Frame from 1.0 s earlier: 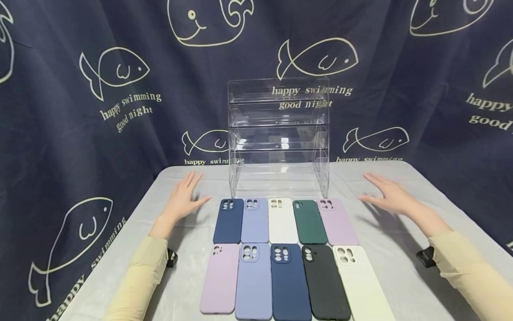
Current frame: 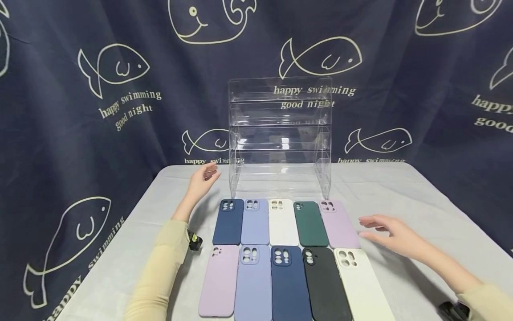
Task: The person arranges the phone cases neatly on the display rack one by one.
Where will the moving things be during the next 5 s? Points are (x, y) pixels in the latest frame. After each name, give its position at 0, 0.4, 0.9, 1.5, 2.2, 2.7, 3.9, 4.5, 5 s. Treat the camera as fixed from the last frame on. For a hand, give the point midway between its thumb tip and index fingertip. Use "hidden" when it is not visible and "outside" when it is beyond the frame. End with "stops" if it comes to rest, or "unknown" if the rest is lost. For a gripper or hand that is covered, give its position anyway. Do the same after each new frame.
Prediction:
cream white phone case: (363, 285) (363, 285) (363, 285) (363, 289) (370, 285) (372, 263) (353, 175) (343, 140) (333, 108)
left hand: (222, 168) (226, 167) (235, 169) stops
right hand: (367, 228) (366, 247) (367, 257) (369, 267) (381, 263) (381, 228) (372, 149) (364, 114) (357, 79)

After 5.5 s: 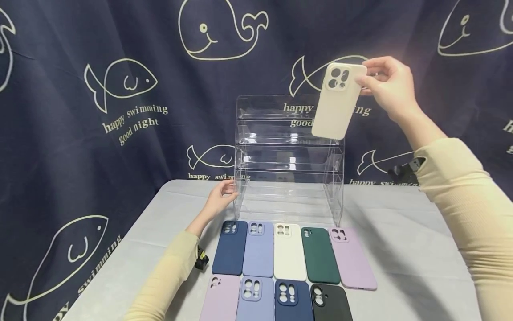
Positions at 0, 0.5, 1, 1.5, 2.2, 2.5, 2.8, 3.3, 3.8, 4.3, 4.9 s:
cream white phone case: (339, 101) (326, 82) (320, 74) (312, 86) stops
right hand: (365, 70) (351, 53) (343, 48) (332, 60) (333, 77) (332, 81) (327, 83) (329, 96) (343, 115) (355, 140) (356, 175)

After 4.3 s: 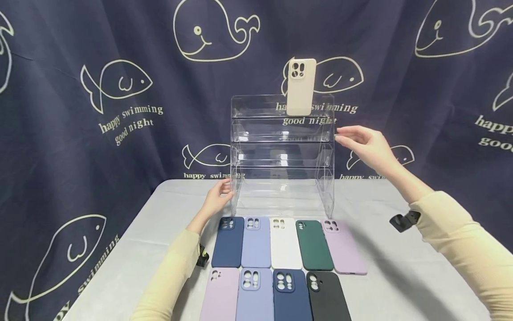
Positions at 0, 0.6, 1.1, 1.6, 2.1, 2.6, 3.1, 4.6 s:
black phone case: (329, 304) (329, 304) (329, 304) (329, 304) (329, 304) (329, 304) (334, 314) (340, 292)
right hand: (343, 135) (345, 166) (345, 195) (339, 221) (334, 252) (338, 275) (338, 286) (350, 258)

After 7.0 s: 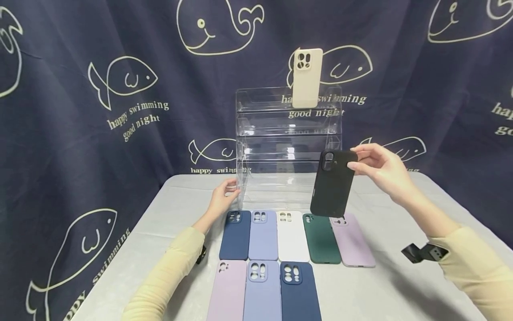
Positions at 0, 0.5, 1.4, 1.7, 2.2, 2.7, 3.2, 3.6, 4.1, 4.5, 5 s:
black phone case: (333, 183) (328, 158) (317, 121) (312, 108) (303, 88) (286, 77) (275, 74) (274, 77) (276, 83) stops
right hand: (356, 158) (351, 134) (337, 94) (332, 83) (322, 64) (304, 53) (291, 51) (290, 55) (292, 63) (290, 67) (305, 77)

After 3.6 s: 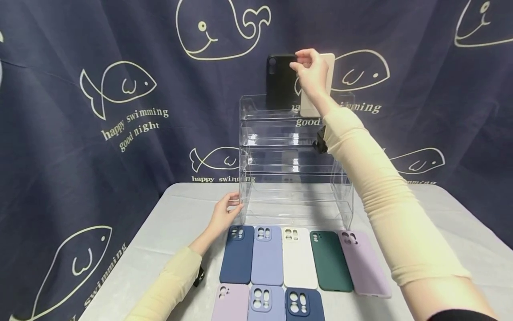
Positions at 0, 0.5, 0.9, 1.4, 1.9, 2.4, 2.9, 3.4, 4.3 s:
right hand: (298, 58) (301, 67) (298, 71) (315, 83) (329, 100) (332, 124) (339, 168) (338, 205) (326, 260)

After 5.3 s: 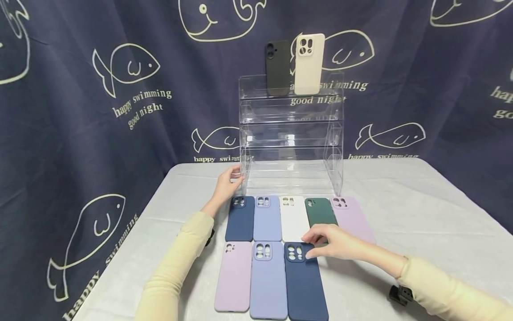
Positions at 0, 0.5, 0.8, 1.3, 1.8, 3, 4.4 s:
navy blue phone case: (305, 281) (305, 285) (306, 285) (307, 281) (309, 258) (315, 192) (321, 114)
right hand: (310, 250) (314, 258) (316, 260) (319, 253) (322, 226) (334, 163) (340, 84)

